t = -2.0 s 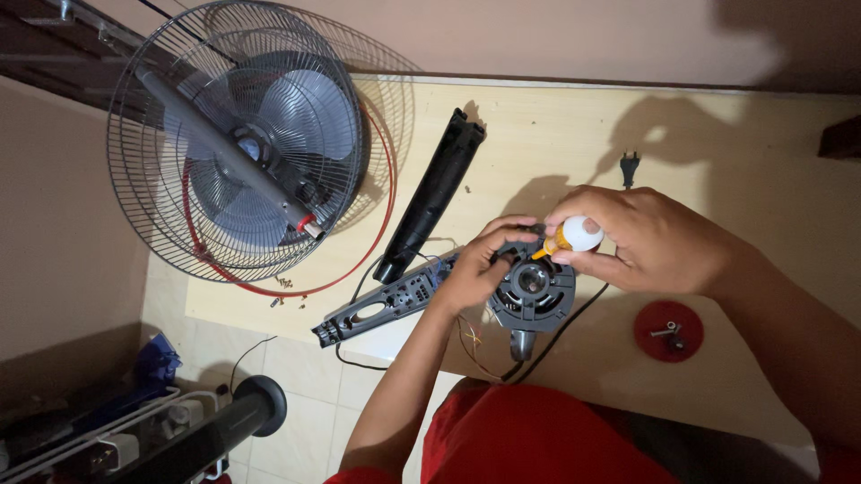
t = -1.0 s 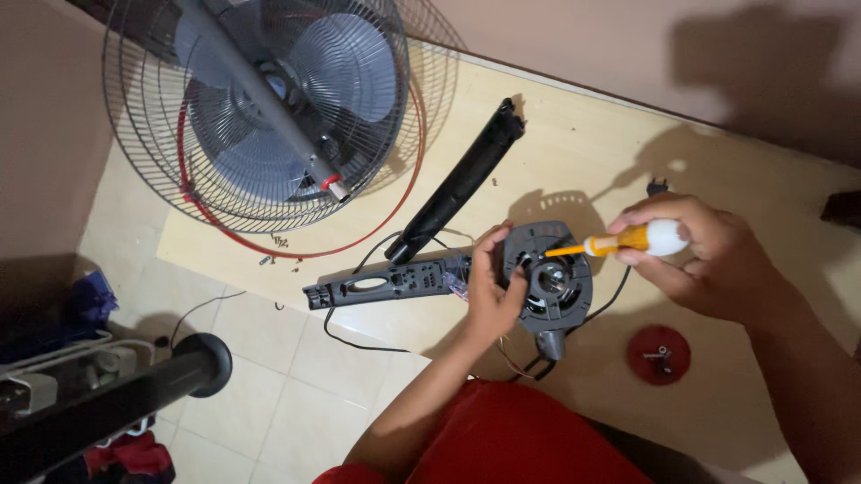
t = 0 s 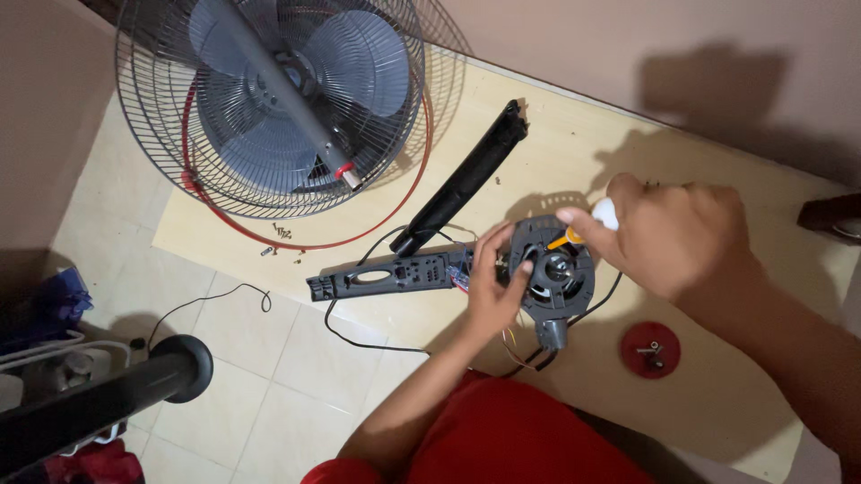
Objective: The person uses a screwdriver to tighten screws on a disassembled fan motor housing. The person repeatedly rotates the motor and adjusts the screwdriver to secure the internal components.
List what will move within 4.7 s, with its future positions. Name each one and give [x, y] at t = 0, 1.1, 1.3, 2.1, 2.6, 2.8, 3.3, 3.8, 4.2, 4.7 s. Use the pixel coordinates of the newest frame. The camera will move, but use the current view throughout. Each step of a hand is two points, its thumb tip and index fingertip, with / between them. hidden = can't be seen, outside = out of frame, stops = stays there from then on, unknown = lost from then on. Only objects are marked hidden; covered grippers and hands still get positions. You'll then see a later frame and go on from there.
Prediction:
orange and white screwdriver: [579, 231] [588, 202] [593, 202] [602, 205] [603, 206] [605, 196] [612, 203] [612, 205] [627, 210] [613, 211]
gray fan motor housing: [552, 274] [562, 269] [562, 269] [562, 269] [562, 269] [562, 269] [572, 246] stops
left hand: [531, 265]/[515, 228] [594, 217]/[589, 184] [597, 213]/[587, 191] [608, 219]/[594, 196] [604, 227]/[616, 191] [604, 233]/[602, 190] [557, 285]/[549, 178] stops
right hand: [573, 219]/[630, 216] [589, 203]/[621, 175] [587, 203]/[629, 181] [594, 193]/[636, 186] [614, 202]/[621, 178] [603, 199]/[626, 178] [604, 199]/[617, 154] [614, 197]/[627, 170] [626, 177]/[661, 178] [630, 212]/[620, 173]

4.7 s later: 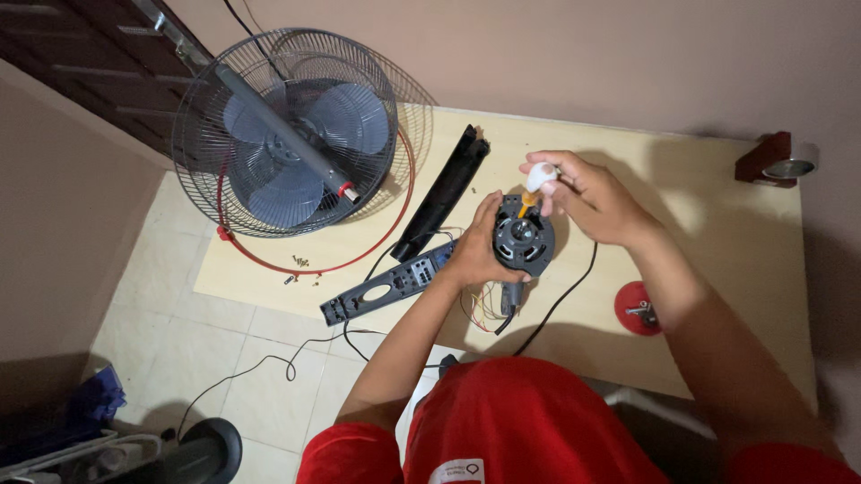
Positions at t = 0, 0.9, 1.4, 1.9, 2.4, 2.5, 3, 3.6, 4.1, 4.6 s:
orange and white screwdriver: [534, 191] [591, 191] [592, 202] [569, 211] [555, 209] stops
left hand: [523, 280]/[497, 192] [521, 279]/[495, 191] [520, 280]/[492, 189] [521, 281]/[492, 191] [523, 283]/[494, 193] [529, 280]/[500, 192] [548, 230]/[543, 211] [555, 233]/[545, 203] [546, 222]/[550, 209] [535, 262]/[541, 188]
right hand: [546, 188]/[531, 162] [616, 180]/[622, 154] [621, 190]/[623, 169] [585, 210]/[578, 181] [534, 192]/[580, 189] [530, 197]/[576, 194] [521, 197]/[564, 185] [545, 203]/[574, 187] [559, 202]/[540, 170] [561, 204]/[554, 181]

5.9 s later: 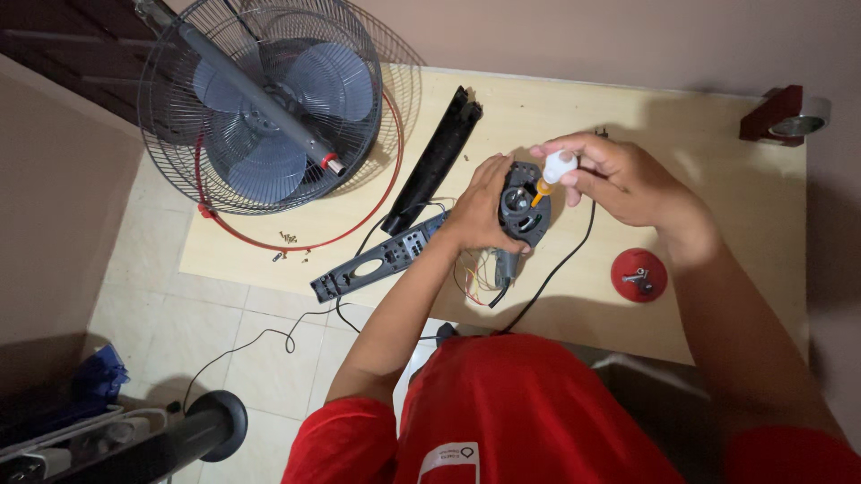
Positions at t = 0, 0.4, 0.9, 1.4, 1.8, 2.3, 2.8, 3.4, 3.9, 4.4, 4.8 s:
orange and white screwdriver: [549, 179] [550, 175] [567, 172] [580, 140] [525, 160] [524, 165] [525, 164] [515, 166] [514, 158] stops
left hand: [521, 249]/[508, 157] [522, 254]/[505, 154] [524, 247]/[480, 161] [522, 243]/[474, 183] [522, 241]/[474, 185] [521, 241]/[474, 185] [521, 242]/[474, 184] [511, 219]/[475, 167] [519, 179]/[520, 158] [523, 185]/[521, 144] [511, 170]/[510, 127]
right hand: [567, 180]/[548, 153] [551, 173]/[560, 143] [578, 164]/[585, 134] [602, 127]/[614, 107] [544, 150]/[547, 123] [536, 159]/[539, 131] [538, 158]/[540, 130] [506, 161]/[531, 140] [510, 152]/[518, 112] [498, 145]/[531, 121] [500, 144]/[510, 107]

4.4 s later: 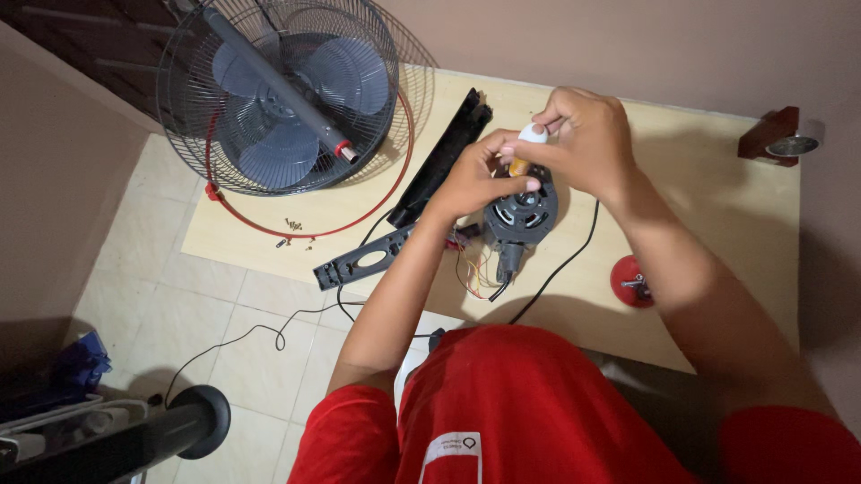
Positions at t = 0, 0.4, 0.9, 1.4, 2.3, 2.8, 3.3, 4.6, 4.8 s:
orange and white screwdriver: [523, 159] [522, 158] [521, 157] [525, 157] [516, 168] [523, 170] [527, 180] stops
left hand: [532, 187]/[532, 148] [520, 172]/[522, 131] [528, 182]/[524, 140] [520, 169]/[526, 135] [509, 243]/[496, 175] [510, 250]/[511, 191] [512, 252]/[508, 199] [505, 250]/[512, 194] [505, 248]/[510, 195]
right hand: [512, 146]/[545, 125] [514, 144]/[525, 110] [521, 150]/[528, 131] [523, 147]/[510, 126] [500, 155]/[555, 151] [521, 153]/[552, 139] [537, 179]/[552, 151] [526, 167]/[577, 154] [528, 162]/[575, 154]

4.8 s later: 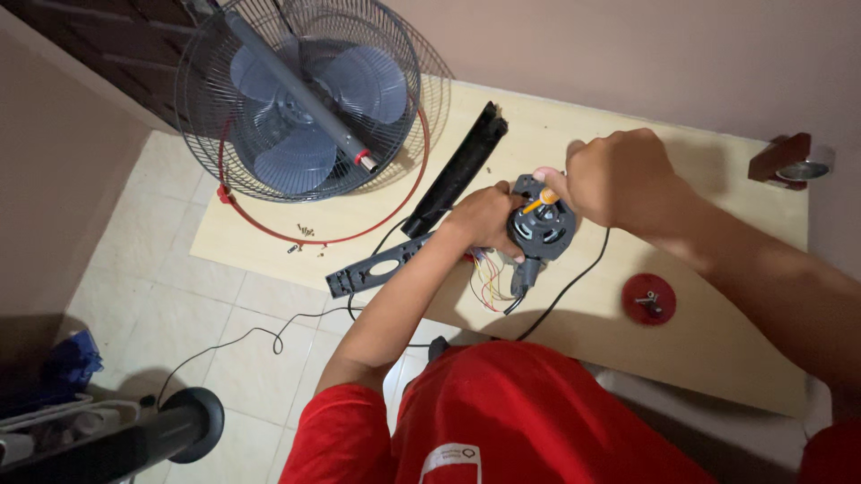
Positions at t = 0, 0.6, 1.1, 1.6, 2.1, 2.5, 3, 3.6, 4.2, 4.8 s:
orange and white screwdriver: [549, 195] [536, 191] [539, 189] [534, 194] [546, 195] [533, 195] [525, 201] [534, 188] [542, 195] [549, 192]
left hand: [515, 260]/[521, 208] [513, 261]/[521, 207] [527, 264]/[510, 213] [523, 266]/[514, 214] [527, 267]/[516, 209] [523, 266]/[517, 206] [522, 267]/[519, 200] [523, 266]/[518, 204] [499, 258]/[518, 212] [495, 250]/[511, 209]
right hand: [545, 177]/[592, 171] [529, 167]/[569, 167] [552, 194]/[559, 160] [563, 196]/[547, 175] [567, 213]/[558, 168] [532, 184]/[558, 181] [545, 195]/[536, 186] [556, 186]/[548, 169] [565, 208]/[549, 176] [562, 200]/[555, 166]

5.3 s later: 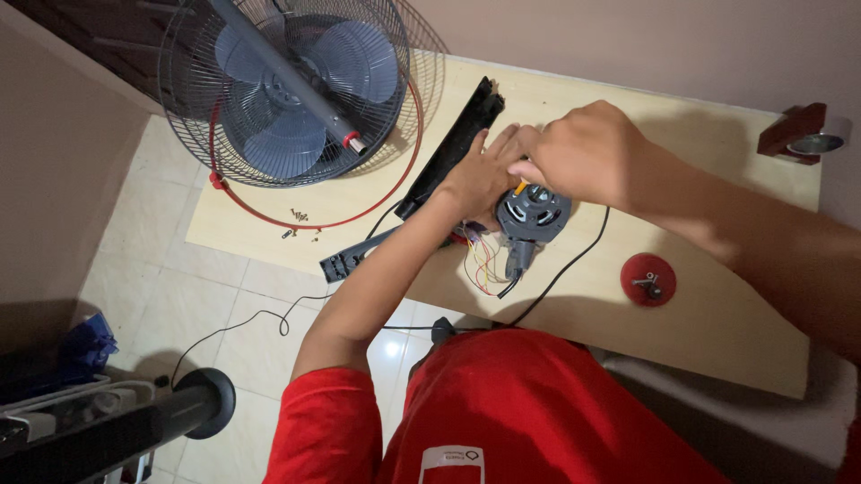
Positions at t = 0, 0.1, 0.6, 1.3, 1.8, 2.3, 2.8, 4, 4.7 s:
orange and white screwdriver: [526, 180] [526, 179] [531, 172] [528, 182] [530, 178] [528, 175] [526, 175] [522, 152] [530, 149]
left hand: [491, 232]/[517, 176] [488, 234]/[520, 172] [484, 230]/[521, 183] [486, 228]/[523, 180] [487, 227]/[521, 177] [487, 231]/[527, 172] [486, 227]/[518, 167] [534, 173]/[526, 133] [522, 167]/[532, 114]
right hand: [522, 176]/[547, 146] [519, 168]/[551, 143] [537, 176]/[536, 148] [549, 184]/[536, 174] [538, 177]/[544, 143] [554, 175]/[529, 177] [520, 164]/[549, 147] [504, 146]/[545, 123] [521, 145]/[519, 119]

